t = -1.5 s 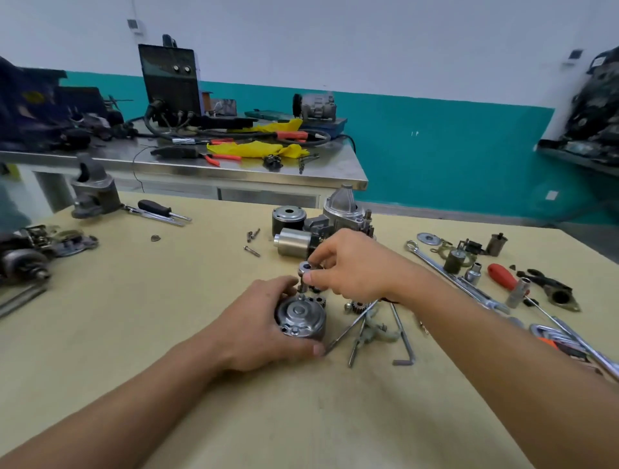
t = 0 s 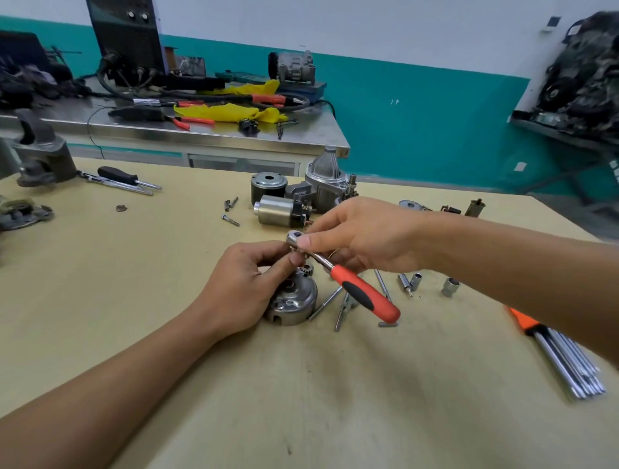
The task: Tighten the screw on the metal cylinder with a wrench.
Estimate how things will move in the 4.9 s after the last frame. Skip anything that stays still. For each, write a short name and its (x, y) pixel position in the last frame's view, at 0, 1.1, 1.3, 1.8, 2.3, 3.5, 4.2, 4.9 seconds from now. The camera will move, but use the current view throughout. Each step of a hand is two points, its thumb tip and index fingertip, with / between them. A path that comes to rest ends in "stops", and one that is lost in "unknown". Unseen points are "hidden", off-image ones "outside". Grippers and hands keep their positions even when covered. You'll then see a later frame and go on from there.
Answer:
metal cylinder end cap: (292, 300) (293, 290) (293, 290) (294, 291) (294, 292) (297, 305) (299, 309) (302, 314)
red-handled ratchet wrench: (339, 274) (359, 250) (352, 265) (339, 278) (313, 250) (364, 277) (368, 297) (324, 245)
left hand: (300, 254)/(308, 263) (320, 317)/(308, 266) (319, 317)/(301, 268) (320, 323)/(307, 267) (314, 320)/(309, 268) (315, 338)/(317, 292) (317, 342)/(320, 295) (316, 351)/(322, 300)
right hand: (295, 243)/(294, 257) (303, 240)/(302, 229) (297, 252)/(303, 241) (294, 255)/(325, 252) (310, 262)/(304, 251) (310, 276)/(336, 265) (310, 285)/(343, 271) (325, 275)/(316, 272)

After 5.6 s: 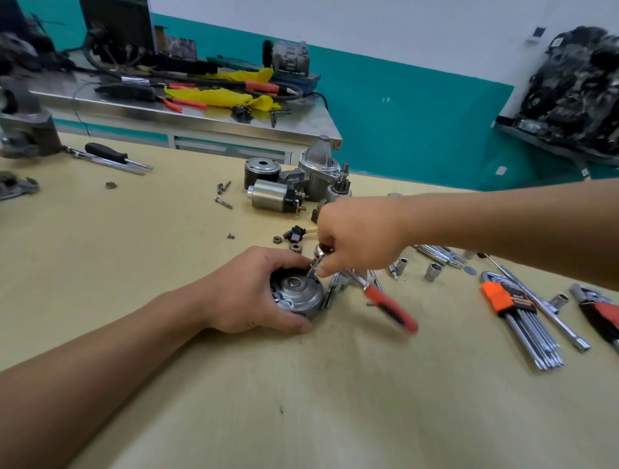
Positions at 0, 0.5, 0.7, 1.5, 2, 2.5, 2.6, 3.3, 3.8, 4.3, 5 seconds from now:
red-handled ratchet wrench: (368, 288) (369, 263) (363, 284) (325, 256) (321, 261) (320, 268) (323, 264) (330, 251) (330, 252) (327, 253) (319, 259)
left hand: (313, 326)/(322, 278) (312, 328)/(317, 282) (312, 325)/(314, 281) (314, 324)/(321, 280) (313, 326)/(321, 277) (313, 326)/(324, 277) (313, 328)/(323, 279) (313, 328)/(324, 272) (314, 327)/(325, 278) (314, 326)/(325, 280) (308, 330)/(306, 261)
right hand: (311, 267)/(347, 258) (311, 273)/(339, 253) (297, 269)/(337, 263) (315, 268)/(326, 253) (322, 259)/(319, 251) (326, 252)/(315, 253) (321, 257)/(310, 253) (314, 272)/(337, 255) (316, 274)/(322, 257) (313, 272)/(328, 258) (314, 271)/(320, 249)

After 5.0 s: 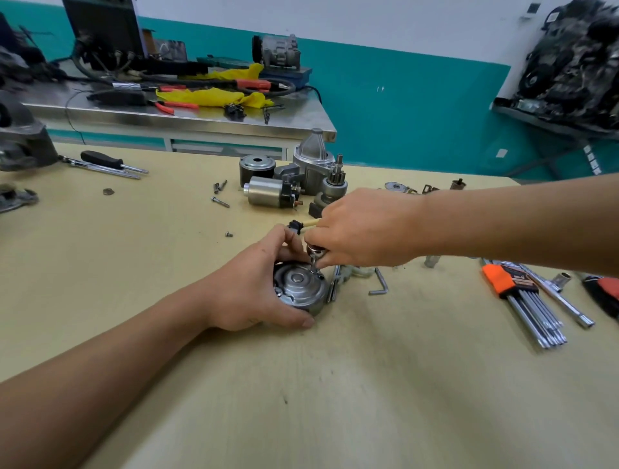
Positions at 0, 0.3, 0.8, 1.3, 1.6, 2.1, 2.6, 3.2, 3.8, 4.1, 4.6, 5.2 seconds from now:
metal cylinder end cap: (300, 286) (301, 284) (294, 275) (272, 245) (293, 238) (307, 265) (309, 278) (310, 282) (284, 271) (289, 272) (296, 293) (293, 282)
red-handled ratchet wrench: (317, 251) (317, 248) (329, 243) (344, 211) (358, 215) (386, 295) (384, 313) (383, 297) (317, 258) (351, 227) (345, 238) (340, 229)
left hand: (309, 322)/(304, 254) (323, 314)/(306, 258) (316, 323)/(302, 232) (300, 285)/(275, 218) (324, 250)/(324, 232) (345, 312)/(306, 231) (347, 307)/(334, 246) (337, 302)/(342, 254) (315, 256)/(316, 265) (321, 249)/(313, 266) (330, 282)/(318, 293) (324, 266)/(318, 283)
right hand: (312, 263)/(317, 241) (307, 257)/(336, 252) (311, 253)/(338, 256) (311, 213)/(337, 231) (333, 206)/(331, 218) (353, 223)/(351, 255) (340, 233)/(327, 239) (343, 246)/(332, 264) (325, 301)/(301, 282) (323, 253)/(317, 270) (332, 252)/(347, 300) (324, 266)/(326, 279)

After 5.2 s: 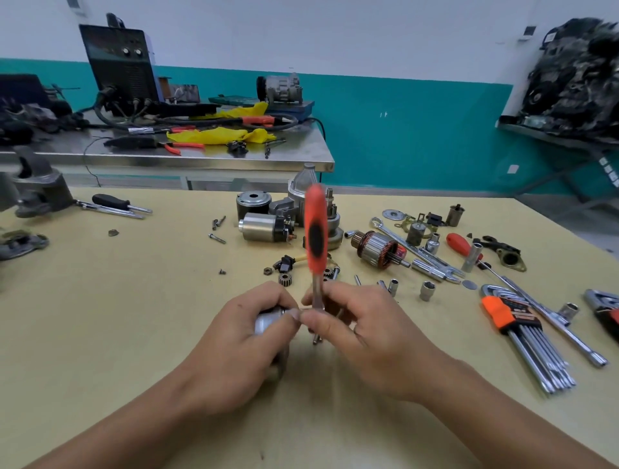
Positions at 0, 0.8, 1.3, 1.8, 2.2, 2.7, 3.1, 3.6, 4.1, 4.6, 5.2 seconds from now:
metal cylinder end cap: (271, 327) (273, 304) (273, 299) (276, 304) (278, 341) (275, 351) (281, 341) (271, 299) (296, 321) (307, 334) (268, 316)
red-handled ratchet wrench: (317, 271) (314, 248) (316, 243) (310, 247) (302, 236) (288, 261) (314, 238) (336, 246) (351, 252) (356, 262) (413, 293)
left hand: (301, 310)/(297, 327) (302, 294)/(295, 299) (305, 287)/(293, 300) (307, 291)/(296, 296) (309, 300)/(307, 317) (313, 304)/(318, 312) (326, 315)/(319, 315) (307, 304)/(302, 277) (327, 351)/(324, 263) (337, 351)/(332, 284) (285, 333)/(287, 270)
right hand: (300, 310)/(305, 323) (303, 268)/(304, 299) (305, 260)/(304, 301) (304, 258)/(304, 302) (298, 272)/(307, 303) (295, 289)/(306, 310) (302, 271)/(302, 304) (301, 270)/(301, 294) (320, 248)/(325, 295) (324, 266)/(323, 303) (398, 297)/(448, 325)

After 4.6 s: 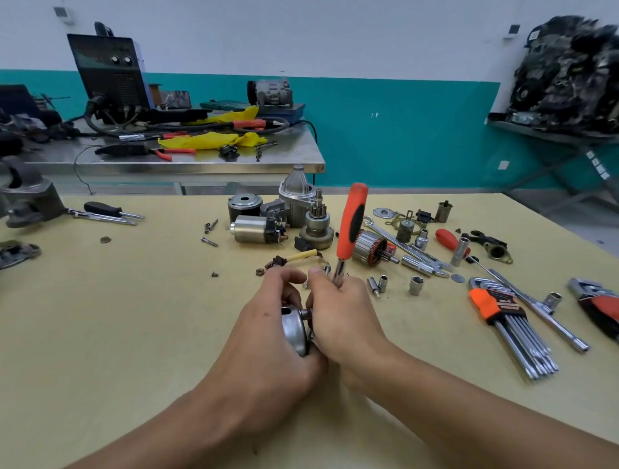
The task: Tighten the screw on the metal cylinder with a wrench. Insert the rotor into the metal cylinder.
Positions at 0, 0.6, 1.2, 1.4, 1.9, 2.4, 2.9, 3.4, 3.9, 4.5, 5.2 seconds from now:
metal cylinder end cap: (295, 330) (259, 315) (245, 319) (244, 312) (233, 287) (257, 303) (247, 307) (242, 298) (241, 296) (230, 288) (226, 283)
red-handled ratchet wrench: (342, 259) (399, 287) (403, 311) stops
carbon brush with yellow lead: (301, 255) (301, 255) (301, 255) (301, 255) (286, 231) (313, 279) (285, 277) (301, 285) (299, 289) (298, 294) (305, 298)
left hand: (325, 345)/(318, 281) (276, 332)/(277, 269) (265, 355)/(255, 289) (266, 349)/(251, 289) (264, 321)/(241, 271) (281, 344)/(280, 287) (275, 344)/(274, 289) (270, 332)/(263, 282) (273, 332)/(259, 277) (270, 306)/(247, 260) (265, 296)/(244, 253)
right hand: (312, 264)/(312, 300) (386, 292)/(434, 317) (396, 303)/(442, 306) (315, 247)/(318, 248) (276, 235)/(273, 229) (302, 277)/(306, 288) (285, 274)/(280, 283) (273, 285)/(270, 280) (271, 288)/(266, 282) (270, 298)/(263, 279) (270, 294)/(260, 286)

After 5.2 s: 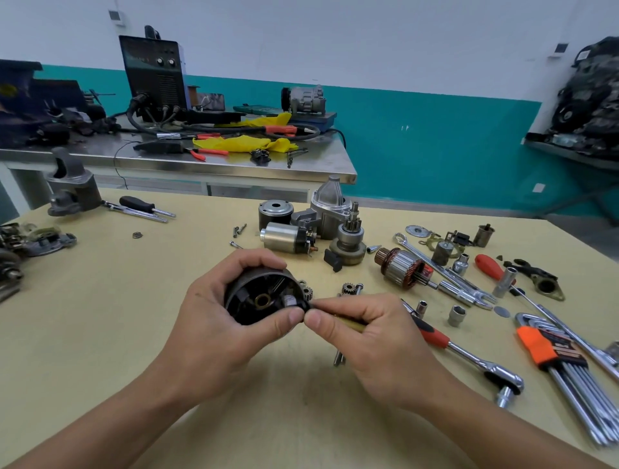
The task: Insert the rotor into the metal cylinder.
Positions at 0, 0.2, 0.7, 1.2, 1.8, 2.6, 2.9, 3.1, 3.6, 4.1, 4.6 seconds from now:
metal cylinder end cap: (265, 299) (267, 307) (275, 306) (277, 310) (270, 312) (283, 315) (284, 297) (291, 297) (295, 302) (293, 308) (301, 335)
carbon brush with yellow lead: (344, 322) (345, 322) (341, 334) (348, 344) (346, 345) (347, 326) (350, 294) (357, 300) (353, 309) (360, 339) (369, 378)
copper-wound rotor: (402, 268) (402, 268) (402, 268) (402, 268) (402, 268) (404, 266) (405, 266) (401, 265) (391, 226) (341, 299) (343, 320)
left hand: (305, 318)/(287, 268) (300, 321)/(290, 273) (303, 306)/(295, 272) (311, 316)/(299, 278) (310, 329)/(297, 284) (266, 264)/(308, 297) (266, 265)/(309, 279) (278, 327)/(307, 269) (306, 356)/(306, 260) (312, 360)/(315, 260) (323, 352)/(322, 258)
right hand: (309, 314)/(296, 303) (307, 319)/(295, 305) (311, 305)/(290, 290) (311, 310)/(293, 291) (309, 310)/(290, 294) (343, 275)/(359, 261) (399, 288)/(414, 260) (390, 282)/(405, 265) (390, 256)/(386, 219) (348, 336)/(328, 273) (347, 347)/(312, 304)

